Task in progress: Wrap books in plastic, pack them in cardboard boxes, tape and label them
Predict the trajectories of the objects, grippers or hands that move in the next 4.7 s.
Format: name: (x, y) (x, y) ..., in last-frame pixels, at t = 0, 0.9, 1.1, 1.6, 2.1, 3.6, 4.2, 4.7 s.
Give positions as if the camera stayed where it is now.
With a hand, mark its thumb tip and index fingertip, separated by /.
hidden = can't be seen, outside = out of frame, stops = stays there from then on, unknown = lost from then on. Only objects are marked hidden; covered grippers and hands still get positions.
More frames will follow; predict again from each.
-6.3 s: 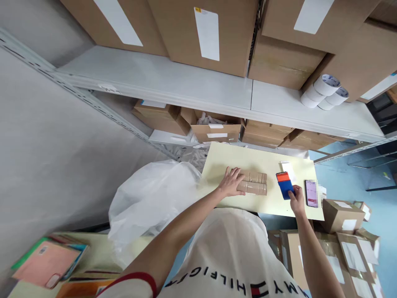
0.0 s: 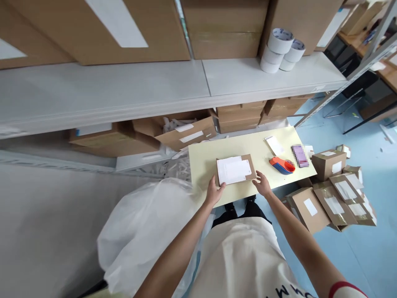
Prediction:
small cardboard box: (236, 170) (225, 176) (225, 176) (225, 176) (225, 176) (229, 179) (233, 180) (230, 161)
orange and blue tape dispenser: (282, 166) (277, 175) (277, 174) (272, 179) (265, 189) (249, 176) (260, 210) (251, 161)
right hand: (256, 178)/(257, 170) (284, 176)/(280, 177) (284, 175)/(279, 176) (285, 175)/(279, 180) (275, 182)/(271, 194) (253, 166)/(249, 164) (268, 210)/(258, 193) (255, 162)/(248, 155)

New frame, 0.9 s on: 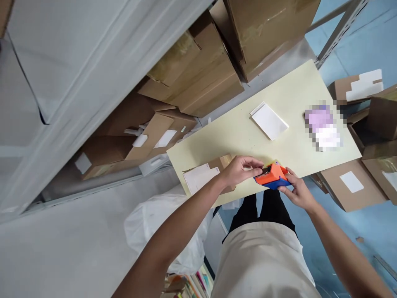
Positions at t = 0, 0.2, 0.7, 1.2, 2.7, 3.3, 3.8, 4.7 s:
small cardboard box: (208, 177) (208, 177) (208, 177) (208, 177) (211, 186) (216, 186) (206, 165) (207, 157)
orange and blue tape dispenser: (273, 176) (272, 175) (266, 183) (255, 197) (239, 173) (260, 207) (240, 152) (237, 142)
left hand: (263, 170)/(263, 166) (267, 169)/(262, 171) (259, 163)/(254, 170) unknown
right hand: (277, 187)/(275, 183) (277, 186)/(274, 182) (275, 191)/(272, 191) (266, 193)/(262, 206) (232, 172)/(232, 162) (261, 221)/(251, 195) (235, 164)/(228, 151) (234, 155)/(226, 139)

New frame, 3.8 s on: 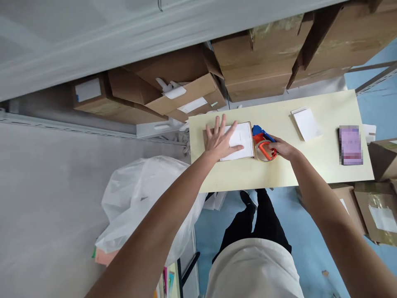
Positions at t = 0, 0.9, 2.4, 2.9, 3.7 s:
small cardboard box: (233, 142) (238, 134) (223, 148) (223, 149) (174, 225)
orange and blue tape dispenser: (264, 143) (265, 132) hidden (249, 184) (235, 224)
left hand: (242, 146)/(233, 120) (242, 137)/(223, 112) (251, 160)/(240, 130) (245, 151)/(234, 129) (237, 264)/(229, 210)
right hand: (267, 148)/(259, 136) (270, 139)/(262, 124) unknown

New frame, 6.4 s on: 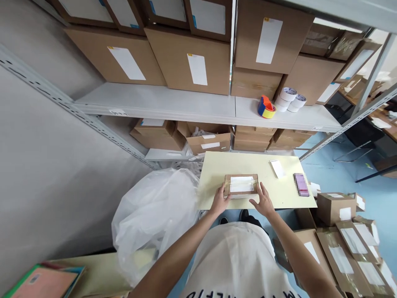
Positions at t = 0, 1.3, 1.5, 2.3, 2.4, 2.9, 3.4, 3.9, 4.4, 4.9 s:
white adhesive label: hidden (277, 167) (277, 167) (278, 170) (279, 169) (278, 168) (273, 162) (270, 164) (270, 160) (266, 156)
left hand: (229, 194)/(225, 183) (272, 177)/(271, 172) (273, 180)/(272, 176) (277, 169)/(276, 174) (278, 166)/(277, 172) (278, 166)/(274, 168) (281, 149)/(275, 147) (278, 160)/(277, 164) (277, 155)/(277, 159) (270, 146)/(270, 148)
right hand: (250, 199)/(256, 183) (281, 177)/(276, 170) (281, 178)/(274, 172) (285, 174)/(282, 177) (285, 174)/(282, 177) (289, 165)/(289, 157) (284, 163)/(281, 165) (280, 163)/(279, 165) (279, 165)/(278, 160) (284, 159)/(284, 154)

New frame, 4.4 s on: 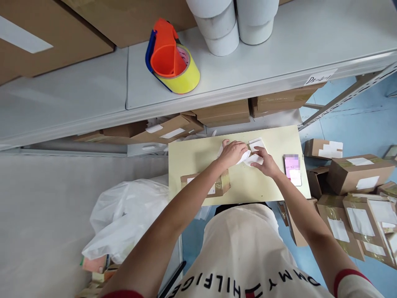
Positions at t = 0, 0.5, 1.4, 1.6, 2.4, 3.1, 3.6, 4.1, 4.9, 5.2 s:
white adhesive label: (239, 153) (230, 151) (190, 223) (183, 230) (176, 217) (187, 218) (195, 179) (190, 183) (192, 203) (204, 209)
white label backing paper: hidden hidden hidden hidden hidden (157, 218) (121, 199) (98, 138) hidden hidden
left hand: (245, 148)/(246, 154) (227, 139)/(230, 142) (155, 261)/(175, 242) (140, 278)/(163, 255) (172, 261)/(179, 262) (152, 235)/(155, 238) (105, 204)/(104, 206) (96, 150)/(96, 140) (167, 214)/(167, 214) (183, 213)/(184, 209)
right hand: (252, 161)/(252, 152) (252, 159)/(259, 143) (179, 247)/(177, 240) (174, 255)/(173, 247) (173, 264)/(181, 251) (184, 232)/(196, 228) (186, 203)/(199, 198) (175, 213)/(189, 207) (188, 224)/(199, 209) (206, 214)/(210, 210)

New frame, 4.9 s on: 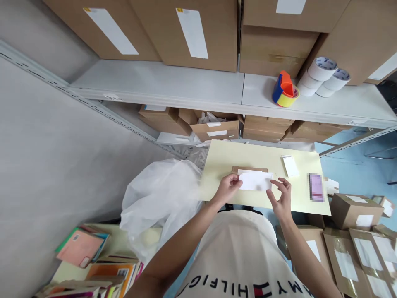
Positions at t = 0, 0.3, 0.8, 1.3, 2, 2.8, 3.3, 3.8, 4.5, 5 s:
small cardboard box: (249, 175) (249, 175) (250, 178) (250, 179) (249, 178) (248, 179) (257, 193) (308, 231) outside outside
white adhesive label: (255, 180) (257, 192) (250, 178) (249, 178) (250, 178) (248, 179) (257, 193) (306, 234) outside hidden
left hand: (244, 181)/(240, 183) (246, 188)/(241, 187) (239, 177)/(234, 176) (238, 176)/(233, 177) (246, 196)/(246, 176) (238, 185)/(239, 173) (244, 189)/(241, 178) (298, 225)/(297, 207) outside (340, 219)/(337, 202)
right hand: (266, 189)/(269, 182) (267, 191)/(265, 192) (258, 177)/(258, 178) (254, 182)/(256, 176) (254, 195)/(256, 176) (255, 187)/(256, 175) (265, 199)/(278, 192) (317, 251)/(335, 253) outside (364, 233)/(360, 221)

